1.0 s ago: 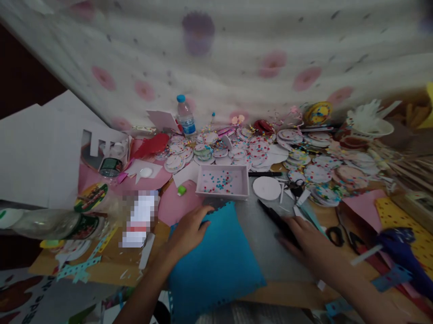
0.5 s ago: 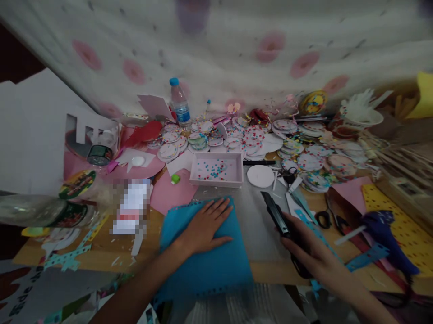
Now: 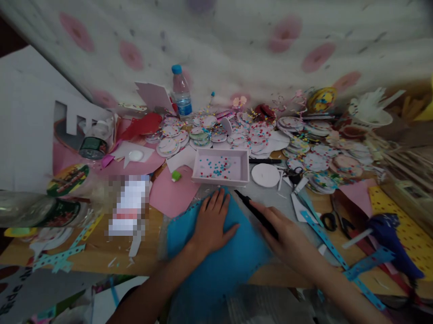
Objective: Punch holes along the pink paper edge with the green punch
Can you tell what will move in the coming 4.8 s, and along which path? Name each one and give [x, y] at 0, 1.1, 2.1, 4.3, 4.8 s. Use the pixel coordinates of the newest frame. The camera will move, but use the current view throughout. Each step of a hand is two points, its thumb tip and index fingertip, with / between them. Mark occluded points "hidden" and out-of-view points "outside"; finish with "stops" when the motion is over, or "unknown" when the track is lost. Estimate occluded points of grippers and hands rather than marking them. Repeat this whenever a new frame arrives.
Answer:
blue paper sheet: [215, 257] [213, 252] [223, 267] [233, 281] [210, 251]
black utility knife: [258, 216] [249, 218] [295, 225] stops
left hand: [239, 225]/[230, 196] [238, 228]/[226, 197] [233, 208]/[236, 208] unknown
right hand: [261, 223]/[250, 202] [258, 226]/[239, 202] [251, 219]/[247, 206] outside/[281, 267] unknown

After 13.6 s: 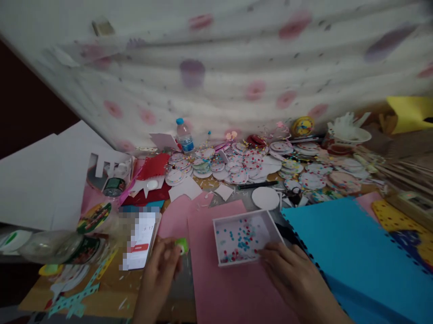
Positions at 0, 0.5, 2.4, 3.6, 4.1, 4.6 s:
white box of confetti: [247, 238] [228, 232] stops
large pink paper sheet: [233, 274] [233, 274] [187, 323] [240, 268] [254, 278] [268, 288]
small green punch: [181, 246] [277, 277] [274, 253] [296, 237] [287, 237] [278, 237]
left hand: [180, 242]/[178, 242] [246, 268]/[250, 263] [136, 289]/[138, 287] [196, 263]/[202, 256] unknown
right hand: [269, 263]/[258, 256] [275, 288]/[265, 265] [272, 268]/[263, 263] [282, 254]/[291, 239] unknown

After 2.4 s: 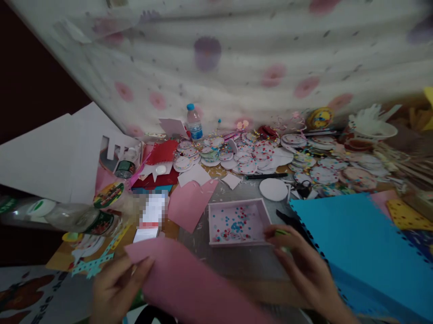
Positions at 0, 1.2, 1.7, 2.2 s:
large pink paper sheet: [196, 290] [246, 249] [259, 259] [272, 269]
small green punch: [282, 237] [306, 223] [297, 223] [288, 223]
left hand: [151, 257]/[152, 256] [205, 240]/[211, 235] unknown
right hand: [279, 250]/[271, 245] [290, 238]/[300, 225] unknown

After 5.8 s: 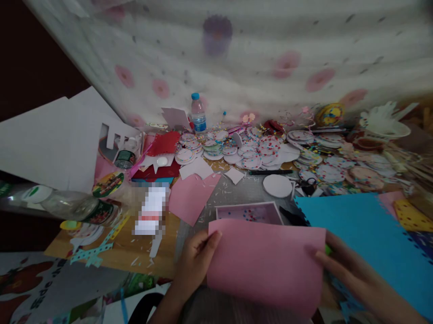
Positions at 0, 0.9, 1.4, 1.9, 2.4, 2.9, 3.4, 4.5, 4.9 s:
large pink paper sheet: [267, 265] [288, 278] [291, 273] [288, 266] [283, 265] [291, 269] [292, 270] [288, 275] [285, 283]
small green punch: [328, 249] [252, 220] [248, 219] [244, 219] [241, 221] [241, 222] stops
left hand: [221, 233]/[218, 250] [235, 243]/[237, 262] [235, 237]/[234, 260] [234, 234]/[233, 256] [236, 231]/[240, 248] [235, 232]/[243, 242] [237, 232]/[242, 247] [245, 246]/[242, 237] [235, 247]/[229, 264]
right hand: [313, 247]/[303, 238] [255, 239]/[247, 218] [258, 231]/[246, 225] [257, 228]/[241, 226] [249, 241]/[238, 227] [250, 244]/[237, 229] [249, 244]/[239, 232] [246, 236]/[240, 228] [244, 241]/[236, 232]

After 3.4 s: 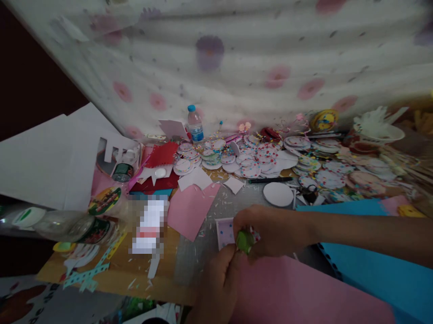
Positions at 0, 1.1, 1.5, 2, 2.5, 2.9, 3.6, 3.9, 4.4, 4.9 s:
large pink paper sheet: [301, 293] [296, 300] [294, 309] [294, 309] [270, 296] [275, 290] [275, 288] [276, 287] [272, 286] [275, 295]
small green punch: [244, 240] [243, 240] [243, 242] [243, 243] [234, 237] [239, 239] [237, 239] [239, 230] [247, 220] [251, 231]
left hand: [239, 250]/[246, 266] [249, 266]/[245, 255] [238, 267]/[232, 287] [237, 268]/[230, 289] [233, 246]/[240, 242] [239, 243]/[241, 238] [237, 239]/[239, 236] [245, 249]/[240, 230] [233, 244]/[232, 231] [239, 247]/[235, 238]
right hand: [253, 265]/[242, 251] [249, 255]/[243, 245] [247, 261]/[238, 250] [245, 261]/[233, 250] [236, 247]/[224, 233] [247, 247]/[241, 235] [249, 245]/[241, 231] [245, 238]/[237, 227] [252, 226]/[250, 221] [252, 244]/[250, 221]

